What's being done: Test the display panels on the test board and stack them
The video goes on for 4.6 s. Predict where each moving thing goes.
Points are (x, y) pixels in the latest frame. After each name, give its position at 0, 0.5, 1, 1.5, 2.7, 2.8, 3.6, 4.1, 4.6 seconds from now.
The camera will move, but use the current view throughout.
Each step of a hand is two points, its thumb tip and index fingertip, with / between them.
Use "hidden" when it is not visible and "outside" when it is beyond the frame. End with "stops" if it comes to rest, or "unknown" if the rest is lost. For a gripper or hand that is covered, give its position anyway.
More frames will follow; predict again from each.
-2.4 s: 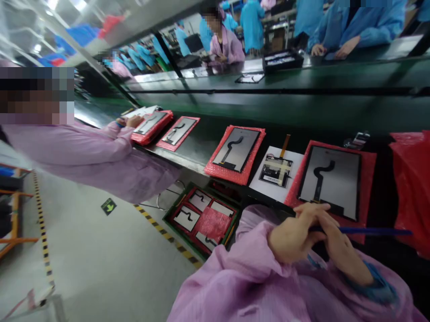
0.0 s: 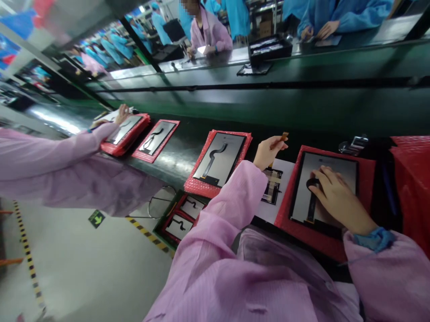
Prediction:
orange test board ribbon cable: (283, 140) (288, 144) (293, 151) (293, 159) (297, 175) stops
left hand: (284, 141)/(287, 139) (291, 142)/(292, 145) (293, 148)/(292, 156) (293, 159)/(294, 165) (293, 175)/(291, 180) (293, 175)/(291, 180) (294, 176)/(291, 180) (294, 174)/(290, 179) (296, 177)/(290, 180)
right hand: (312, 185)/(312, 174) (310, 185)/(312, 171) (311, 184)/(312, 168) (329, 170)/(309, 165) (299, 181)/(297, 187) (300, 181)/(299, 188) (301, 180)/(300, 187) (300, 179)/(294, 183) (300, 181)/(298, 189)

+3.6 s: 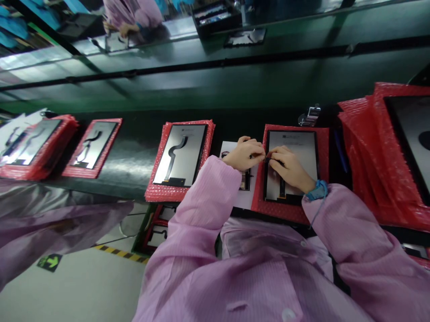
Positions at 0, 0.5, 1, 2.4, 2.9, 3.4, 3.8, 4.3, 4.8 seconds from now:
display panel with black flex cable: (292, 165) (292, 165) (292, 165) (292, 165) (295, 168) (295, 164) (255, 162) (249, 154) (264, 148)
orange test board ribbon cable: (264, 156) (263, 155) (264, 153) (245, 151) (245, 151) (245, 151) hidden hidden hidden
left hand: (262, 157)/(260, 162) (262, 155)/(259, 161) (264, 157)/(259, 162) (246, 186)/(249, 174) (270, 199)/(271, 184) (275, 196)/(271, 196) (250, 148)/(252, 130) (229, 154)/(244, 150) (232, 159)/(246, 153)
right hand: (268, 160)/(269, 167) (267, 159)/(264, 164) (268, 161)/(268, 169) (319, 180)/(316, 168) unknown

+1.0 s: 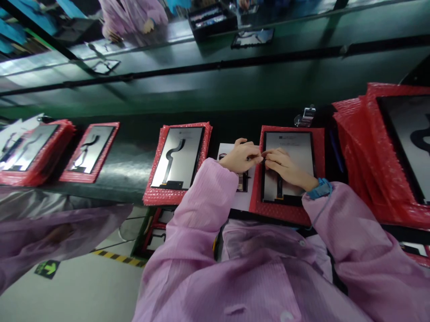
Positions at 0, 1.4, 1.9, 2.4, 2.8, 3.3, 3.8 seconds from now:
display panel with black flex cable: (288, 166) (288, 166) (292, 168) (290, 165) (251, 163) (245, 156) (260, 150)
orange test board ribbon cable: (260, 155) (241, 153) (241, 153) (241, 153) hidden hidden hidden
left hand: (261, 159)/(256, 164) (244, 188)/(247, 176) (267, 200)/(268, 185) (272, 198)/(269, 197) (245, 151)/(248, 133) (225, 156)/(240, 153) (229, 161)/(243, 155)
right hand: (264, 162)/(265, 170) (315, 180)/(312, 168) unknown

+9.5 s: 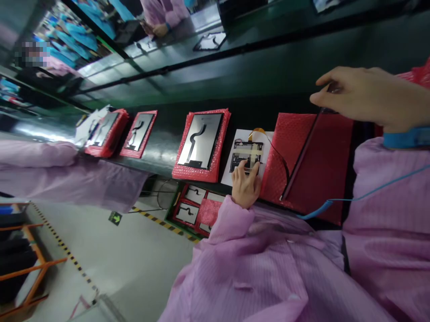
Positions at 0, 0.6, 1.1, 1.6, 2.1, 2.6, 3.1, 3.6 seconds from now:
display panel with black flex cable: (306, 148) (320, 164) (307, 149) (305, 156) stops
orange test board ribbon cable: (257, 132) (257, 132) (257, 132) (257, 132) (267, 151) (271, 150) (273, 128) (273, 128)
left hand: (257, 175)/(258, 162) (268, 189)/(272, 175) (263, 185)/(269, 167) (261, 167)/(267, 163) (264, 151)/(262, 154) (266, 153)/(264, 158) (250, 144)/(242, 130) (290, 190)/(286, 165)
right hand: (307, 97)/(314, 86) (338, 122)/(378, 64) (336, 125)/(360, 91) (288, 134)/(287, 134) (274, 153)/(272, 155) (272, 156)/(270, 157) (293, 134)/(289, 140) (342, 118)/(333, 118)

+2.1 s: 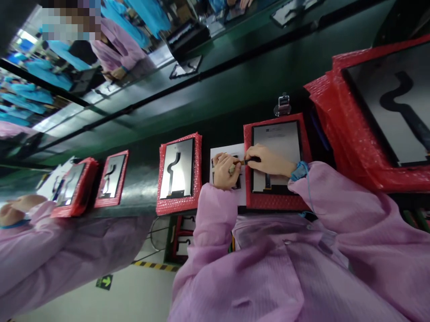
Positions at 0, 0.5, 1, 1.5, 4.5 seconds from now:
display panel with black flex cable: (276, 157) (276, 157) (276, 157) (276, 157) (287, 159)
red bubble-wrap sleeve: (278, 163) (278, 163) (278, 163) (278, 163) (287, 160)
orange test board ribbon cable: (240, 163) (242, 162) (230, 146) stops
left hand: (239, 163)/(239, 166) (242, 164)/(242, 169) (222, 162)/(211, 151) (273, 192)/(261, 170) (266, 175)/(255, 170)
right hand: (248, 163)/(247, 165) (248, 165)/(246, 167) (259, 141)/(257, 147) (295, 117)/(288, 119) (299, 122)/(294, 126)

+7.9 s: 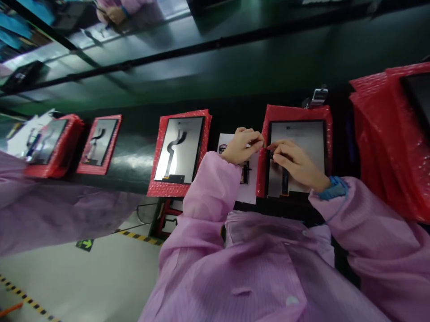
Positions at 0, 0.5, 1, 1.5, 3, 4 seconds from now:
display panel with black flex cable: (296, 159) (296, 159) (296, 159) (296, 159) (296, 159) (257, 166)
orange test board ribbon cable: (264, 145) (268, 146) (269, 145) (268, 152) (249, 148) hidden
left hand: (261, 143)/(259, 149) (263, 150)/(261, 155) (264, 150)/(262, 155) (266, 155)/(263, 157) (252, 185)/(259, 173) (248, 157)/(263, 139)
right hand: (272, 155)/(277, 163) (273, 153)/(276, 161) (272, 153)/(276, 161) (273, 157)/(274, 163) (317, 161)/(317, 155) (289, 196)/(283, 164)

